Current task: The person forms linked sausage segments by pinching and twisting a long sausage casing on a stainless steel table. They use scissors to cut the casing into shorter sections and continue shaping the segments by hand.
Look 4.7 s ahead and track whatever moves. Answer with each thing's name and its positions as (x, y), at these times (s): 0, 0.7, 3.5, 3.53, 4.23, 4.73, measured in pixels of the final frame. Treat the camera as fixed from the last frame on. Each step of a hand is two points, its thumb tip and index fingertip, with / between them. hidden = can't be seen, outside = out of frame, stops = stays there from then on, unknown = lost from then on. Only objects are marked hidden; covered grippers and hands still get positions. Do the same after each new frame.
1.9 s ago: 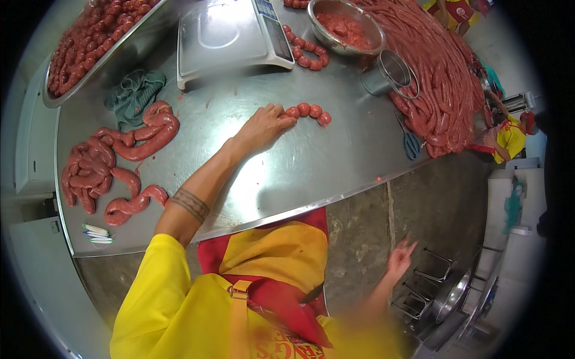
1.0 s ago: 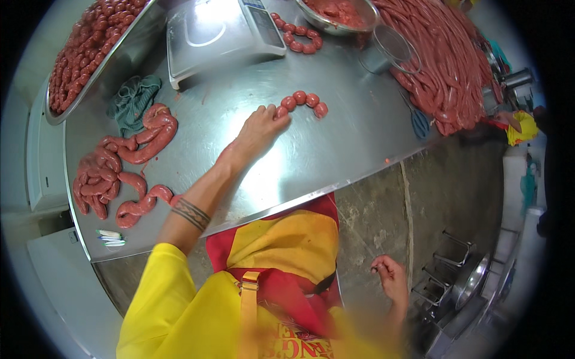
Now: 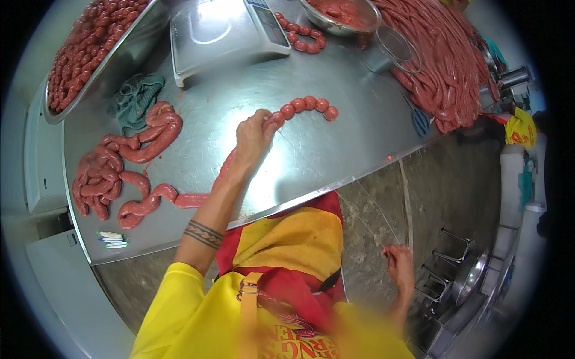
long sausage with tied links: (276, 118) (288, 125) (273, 124) (272, 121) (266, 148) (265, 134)
thin white string: (370, 199) (365, 198) hidden hidden (328, 155) (381, 213)
left hand: (278, 125)/(274, 119) (279, 141)/(275, 144) (273, 137)/(270, 138) (271, 129)/(269, 129) (263, 152)/(246, 132) (269, 142)/(258, 123)
right hand: (386, 253)/(380, 246) (395, 214)/(400, 206) (323, 134)/(337, 107) (331, 139)/(347, 111) (362, 129)/(369, 106) (402, 237)/(399, 231)

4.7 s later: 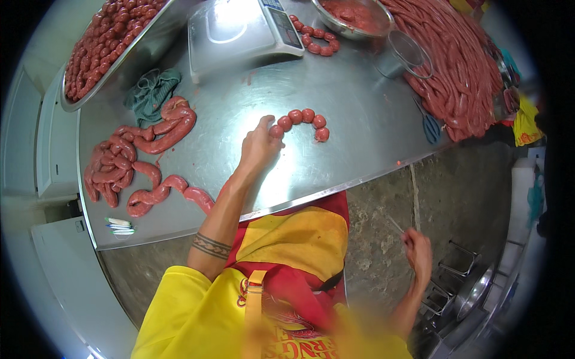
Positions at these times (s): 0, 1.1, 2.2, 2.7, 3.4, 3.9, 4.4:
long sausage with tied links: (276, 133) (279, 137) (276, 174) (278, 160) (248, 196) (229, 173) (254, 120)
thin white string: (388, 218) (354, 253) hidden (425, 224) hidden hidden hidden
left hand: (280, 140)/(270, 122) (285, 146)/(284, 130) (281, 175)/(268, 159) (290, 164)/(275, 144) (194, 220)/(186, 204) (163, 221)/(145, 220) (228, 164)/(219, 149)
right hand: (407, 244)/(405, 238) (400, 284)/(395, 285) (296, 213)/(279, 189) (438, 255)/(435, 260) (429, 202)/(432, 197) (333, 115)/(329, 106) (299, 119)/(293, 97)

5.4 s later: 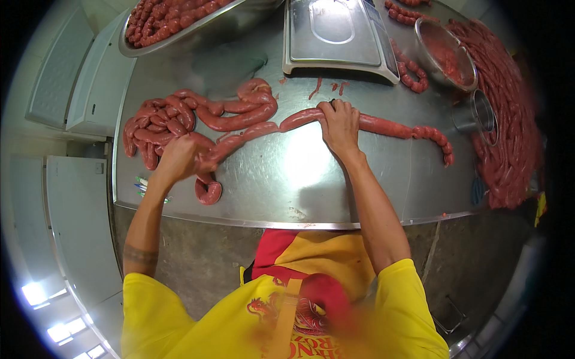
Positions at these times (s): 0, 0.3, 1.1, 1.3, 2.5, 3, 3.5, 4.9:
long sausage with tied links: (304, 117) (305, 118) (333, 122) (329, 122) (356, 122) (332, 128) (315, 130) (356, 136)
left hand: (205, 155)/(205, 146) (279, 150)/(277, 122) (300, 163)/(297, 138) (389, 161)/(397, 133) (345, 127)/(343, 124) (309, 132)/(306, 130) (265, 144)/(256, 139) (357, 140)/(346, 135)
right hand: (321, 117)/(320, 107) (325, 118)/(322, 108) (411, 140)/(417, 123) (415, 135)/(418, 123) (404, 133)/(408, 121) (406, 131)/(411, 121) (405, 135)/(410, 122) (406, 140)/(410, 127)

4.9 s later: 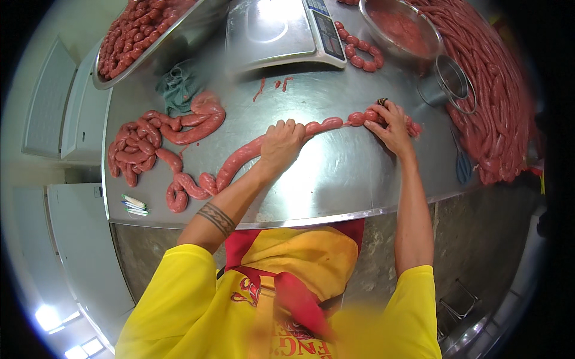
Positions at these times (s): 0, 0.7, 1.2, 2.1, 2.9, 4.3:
long sausage with tied links: (310, 129) (291, 135) (273, 139) (303, 132) (329, 132) (325, 135)
thin white string: hidden hidden hidden (406, 211) hidden (389, 191)
left hand: (311, 133)/(299, 130) (256, 149)/(250, 150) (245, 178)/(236, 166) (349, 142)/(355, 135) (326, 140)/(335, 112) (310, 134)/(302, 118)
right hand: (367, 124)/(371, 110) (364, 124)/(367, 110) (290, 135)/(289, 115) (423, 207)/(432, 204) (461, 202)/(465, 193) (297, 157)/(298, 131)

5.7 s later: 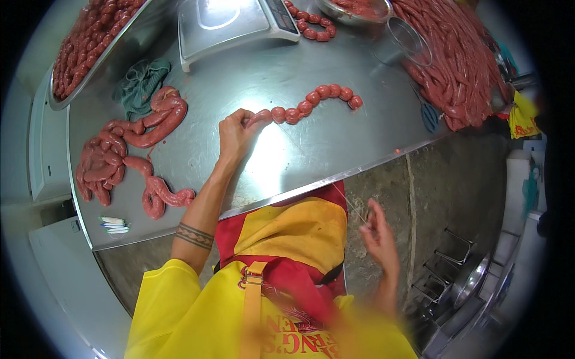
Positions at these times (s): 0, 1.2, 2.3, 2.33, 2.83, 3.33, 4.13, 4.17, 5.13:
long sausage with tied links: (278, 115) (265, 126) (258, 140) (236, 147) (262, 120) (271, 136) (274, 98) (274, 98) (256, 105)
thin white string: (349, 202) hidden hidden hidden (353, 219) (364, 227) (377, 236) (394, 224) (342, 194)
left hand: (262, 120)/(255, 120) (250, 134)/(235, 118) (240, 146)/(229, 123) (241, 145)/(231, 125) (250, 132)/(243, 134) (254, 165)/(264, 159) (246, 125)/(254, 120) (247, 126)/(254, 120) (245, 119)/(236, 117)
right hand: (363, 231)/(369, 208) (291, 109)/(298, 104) (261, 131)/(270, 121) (255, 151)/(259, 131) (365, 251)/(360, 239) (406, 229)/(410, 226) (408, 269)/(403, 270) (406, 275)/(401, 276) (378, 230)/(372, 213)

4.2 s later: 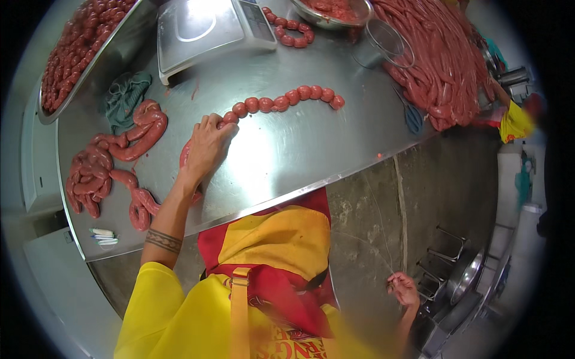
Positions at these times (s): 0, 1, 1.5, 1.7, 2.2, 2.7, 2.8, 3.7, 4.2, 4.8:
long sausage with tied links: (252, 105) (235, 112) (252, 116) (250, 117) (240, 123) (238, 118) (241, 128) (229, 126) (218, 114) (228, 121)
thin white string: (381, 224) (324, 198) (351, 242) (349, 239) (342, 229) (334, 216) (349, 245) (361, 143) (375, 201) (361, 217)
left hand: (226, 133)/(233, 128) (224, 127)/(216, 125) (226, 148)/(232, 144) (225, 151)/(233, 142) (214, 145)/(203, 125) (218, 146)/(215, 140) (218, 161)/(226, 154) (209, 151)/(205, 150) (191, 129)/(189, 134) (194, 135)/(192, 142)
right hand: (396, 275)/(391, 275) (362, 232)/(355, 215) (379, 268)/(376, 268) (402, 239)/(407, 232) (230, 150)/(225, 136) (383, 252)/(378, 253) (384, 251)/(380, 253) (324, 106)/(344, 87) (387, 215)/(385, 212) (384, 234)/(377, 228)

